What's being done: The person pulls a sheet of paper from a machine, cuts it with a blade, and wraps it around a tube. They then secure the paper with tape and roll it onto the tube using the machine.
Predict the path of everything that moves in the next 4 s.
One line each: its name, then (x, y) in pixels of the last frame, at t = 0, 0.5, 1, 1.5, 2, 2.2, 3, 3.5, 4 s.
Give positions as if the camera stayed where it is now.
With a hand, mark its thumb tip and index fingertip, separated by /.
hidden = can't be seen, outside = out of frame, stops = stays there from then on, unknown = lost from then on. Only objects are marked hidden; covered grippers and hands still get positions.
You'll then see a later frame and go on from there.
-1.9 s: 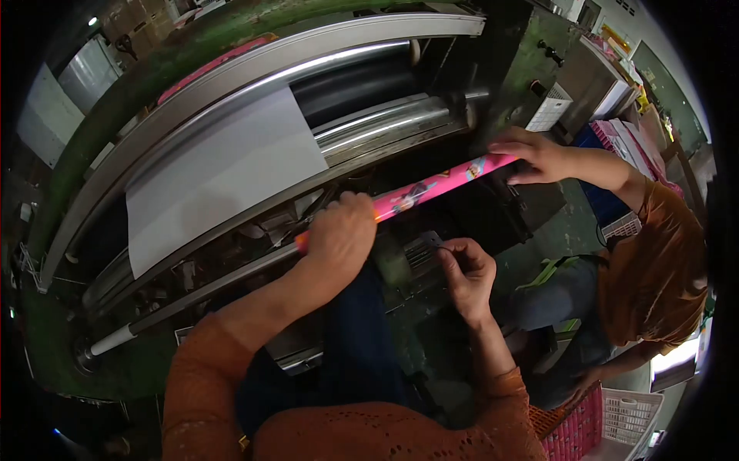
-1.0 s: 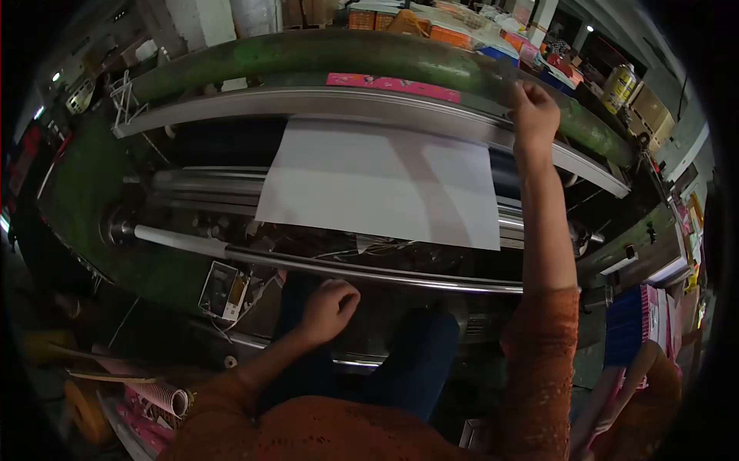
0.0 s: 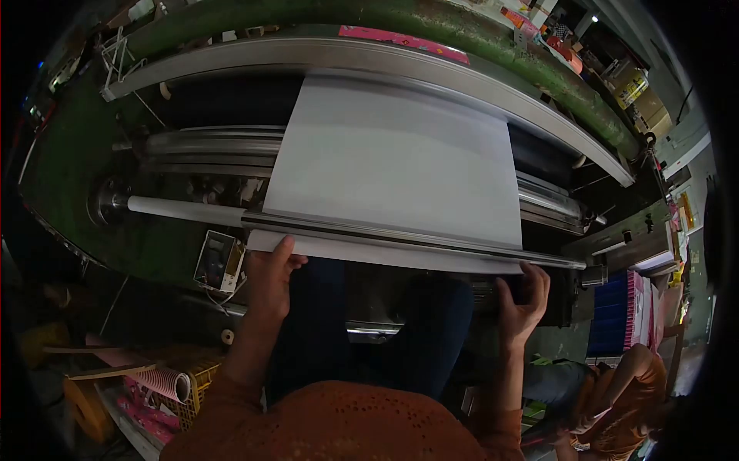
small metal blade: (522, 41) (522, 41) (522, 41) (522, 41) (522, 41) (522, 41) (522, 41) (513, 40) (392, 303)
white-backed wrapping paper sheet: (395, 167) (395, 151) (397, 155) (398, 164) (404, 153) stops
left hand: (286, 237)/(292, 233) (375, 256)/(379, 234) (392, 247)/(383, 227) (395, 224)/(375, 224) (371, 183)/(378, 168) (315, 212)/(316, 187) (348, 290)/(350, 269) (331, 294)/(329, 274) (382, 302)/(383, 296)
right hand: (505, 276)/(516, 270) (497, 221)/(499, 216) (417, 239)/(431, 231) (424, 226)/(438, 232) (431, 184)/(444, 169) (447, 157)/(457, 148) (493, 195)/(504, 179) (500, 47)/(503, 57) (393, 312)/(395, 307)

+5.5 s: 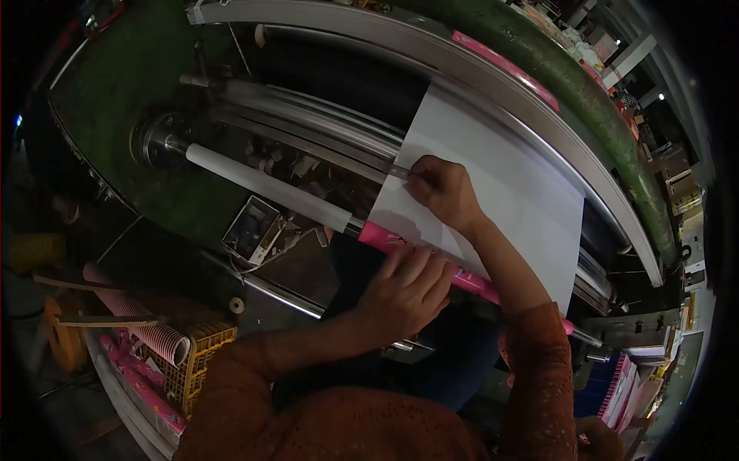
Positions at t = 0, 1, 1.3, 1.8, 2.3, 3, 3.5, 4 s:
small metal blade: (400, 172) (579, 279) (593, 338) (580, 379) (657, 174) (638, 147) stops
white-backed wrapping paper sheet: (497, 190) (497, 190) (497, 190) (497, 190) (497, 190) (484, 203) (497, 208) (494, 195)
pink wrapping paper roll: (464, 278) (492, 297) (522, 306) (610, 350) hidden hidden hidden hidden
left hand: (442, 301)/(444, 271) (413, 276)/(420, 248) (461, 288)/(475, 276) (595, 339)/(597, 335) (473, 322)/(474, 316) (394, 262)/(397, 266) (407, 269)/(413, 273) (474, 294)/(489, 275)
right hand: (416, 181)/(418, 179) (579, 285)/(579, 283) (590, 340)/(594, 339) (572, 384)/(571, 385) (652, 196)/(645, 197) (543, 325)/(541, 327) (564, 335)/(570, 333) (553, 291)/(558, 284)

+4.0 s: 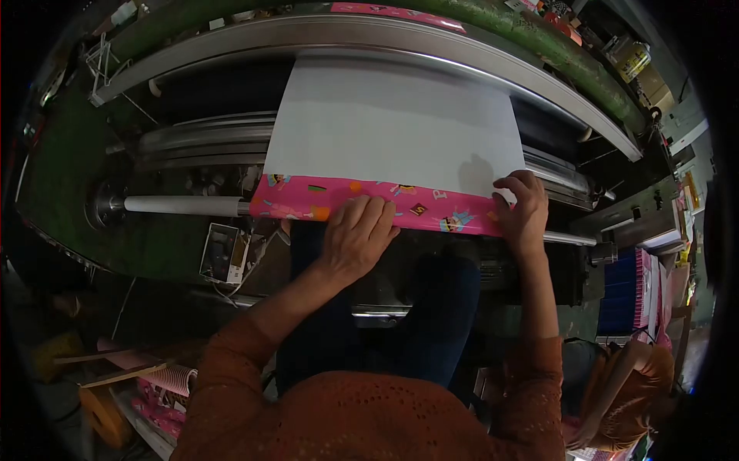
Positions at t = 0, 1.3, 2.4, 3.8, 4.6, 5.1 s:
small metal blade: (516, 5) (516, 5) (516, 5) hidden (282, 143) hidden
pink wrapping paper roll: (393, 213) (405, 220) (405, 220) (405, 220) (370, 217) (380, 221)
left hand: (392, 230)/(392, 203) (351, 197)/(350, 161) (346, 273)/(340, 253) (358, 276)/(353, 269) (352, 251)/(343, 229) (349, 232)/(326, 214)
right hand: (495, 199)/(496, 189) (447, 129)/(455, 121) (533, 71)/(534, 78) (428, 296)/(429, 293) (300, 144)/(300, 142) (284, 149)/(283, 147)

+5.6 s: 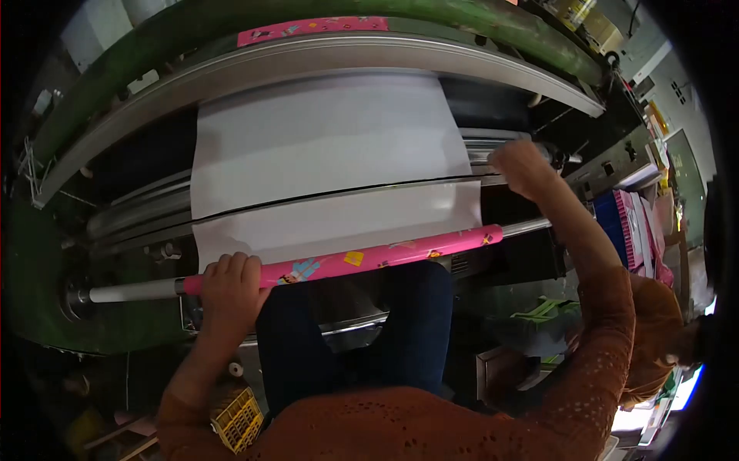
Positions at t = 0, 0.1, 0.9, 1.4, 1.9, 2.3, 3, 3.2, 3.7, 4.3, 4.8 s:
small metal blade: hidden hidden (574, 282) outside outside stops
white-backed wrapping paper sheet: (329, 141) (329, 141) (329, 141) (329, 141) (328, 151) (325, 166) (316, 147) (318, 151) (321, 156) stops
pink wrapping paper roll: (346, 262) (352, 259) (594, 212) hidden hidden hidden hidden hidden hidden hidden hidden
pink wrapping paper roll: hidden hidden hidden hidden hidden hidden (323, 249) (328, 255) (337, 257) stops
left hand: (271, 290)/(254, 271) (265, 285)/(255, 266) (568, 222)/(577, 205) (329, 279)/(327, 275) (238, 266)/(241, 261) (231, 299)/(240, 298) (316, 281)/(308, 260) (318, 275)/(307, 254) (326, 257)/(301, 252) (281, 238)/(271, 221) (247, 251)/(223, 217)
right hand: (493, 168)/(492, 168) (528, 164)/(529, 160) (565, 289)/(564, 289) outside/(446, 2) (451, 230)/(441, 228) (468, 254)/(468, 262) (446, 200)/(447, 192) (400, 238)/(407, 224) (370, 241)/(384, 239) (363, 189)/(377, 184) (384, 239)/(395, 201)

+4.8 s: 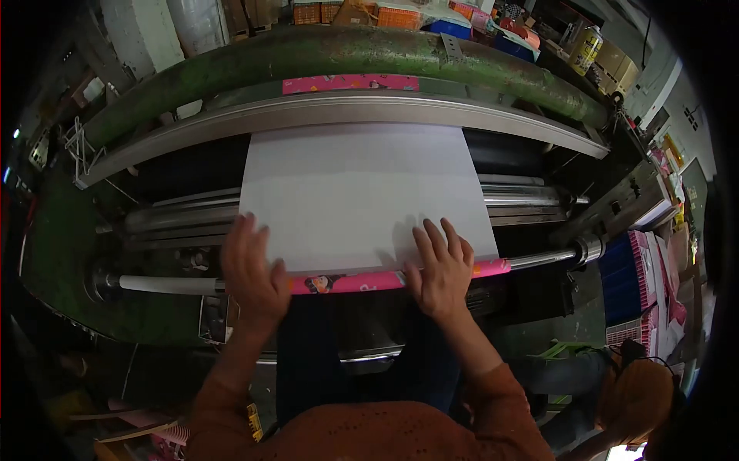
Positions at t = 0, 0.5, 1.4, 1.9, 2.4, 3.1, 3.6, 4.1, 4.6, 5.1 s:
small metal blade: (451, 47) (451, 47) (352, 344) hidden hidden (234, 227) (233, 229) (383, 252) (532, 272) (560, 320)
pink wrapping paper roll: (367, 281) (367, 281) (367, 281) (367, 281) (367, 281) (324, 285) (334, 286) (373, 286) (477, 266) (587, 250)
left hand: (292, 261)/(277, 230) (336, 327)/(335, 312) (352, 333)/(354, 326) (345, 335)/(341, 328) (346, 333)/(339, 330) (302, 304)/(280, 279) (303, 298)/(277, 284) (291, 300)/(279, 279) (392, 284)/(390, 272) (568, 253)/(569, 244)
right hand: (408, 265)/(419, 233) (419, 228)/(427, 211) (365, 343)/(367, 339) (405, 344)/(406, 338) (400, 346)/(401, 340) (250, 228)/(251, 224) (252, 226)/(251, 225) (394, 225)/(398, 220) (529, 281)/(533, 278) (552, 328)/(551, 329)

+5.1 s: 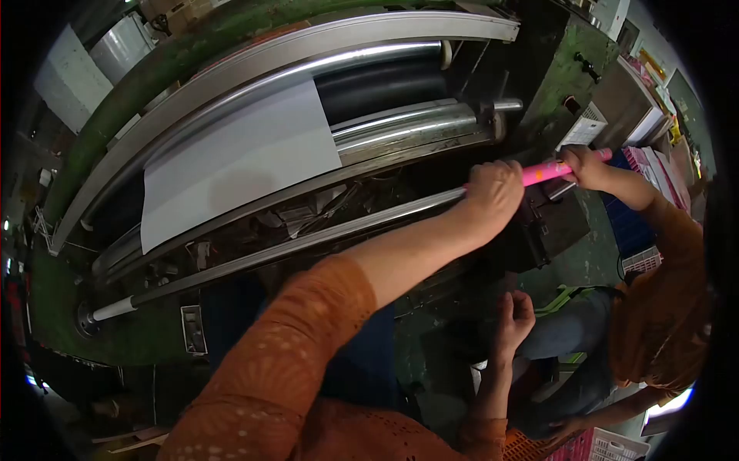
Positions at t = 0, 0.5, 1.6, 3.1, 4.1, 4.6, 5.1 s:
small metal blade: (509, 284) (246, 52) (192, 29) (192, 29) (192, 29) (192, 29) (137, 193)
white-backed wrapping paper sheet: (237, 159) (237, 159) (230, 197) (251, 190) (248, 182) stops
left hand: (500, 184)/(499, 171) (266, 299)/(267, 294) (140, 311)/(149, 308) (193, 262)/(186, 264) (201, 256)/(177, 229) (248, 334)/(235, 319) (235, 330)/(234, 324)
right hand: (505, 294)/(505, 295) (236, 70)/(247, 77) (306, 273)/(297, 258) (229, 242)/(235, 241) (216, 223)/(214, 194) (172, 97)/(188, 95) (149, 204)/(153, 200)

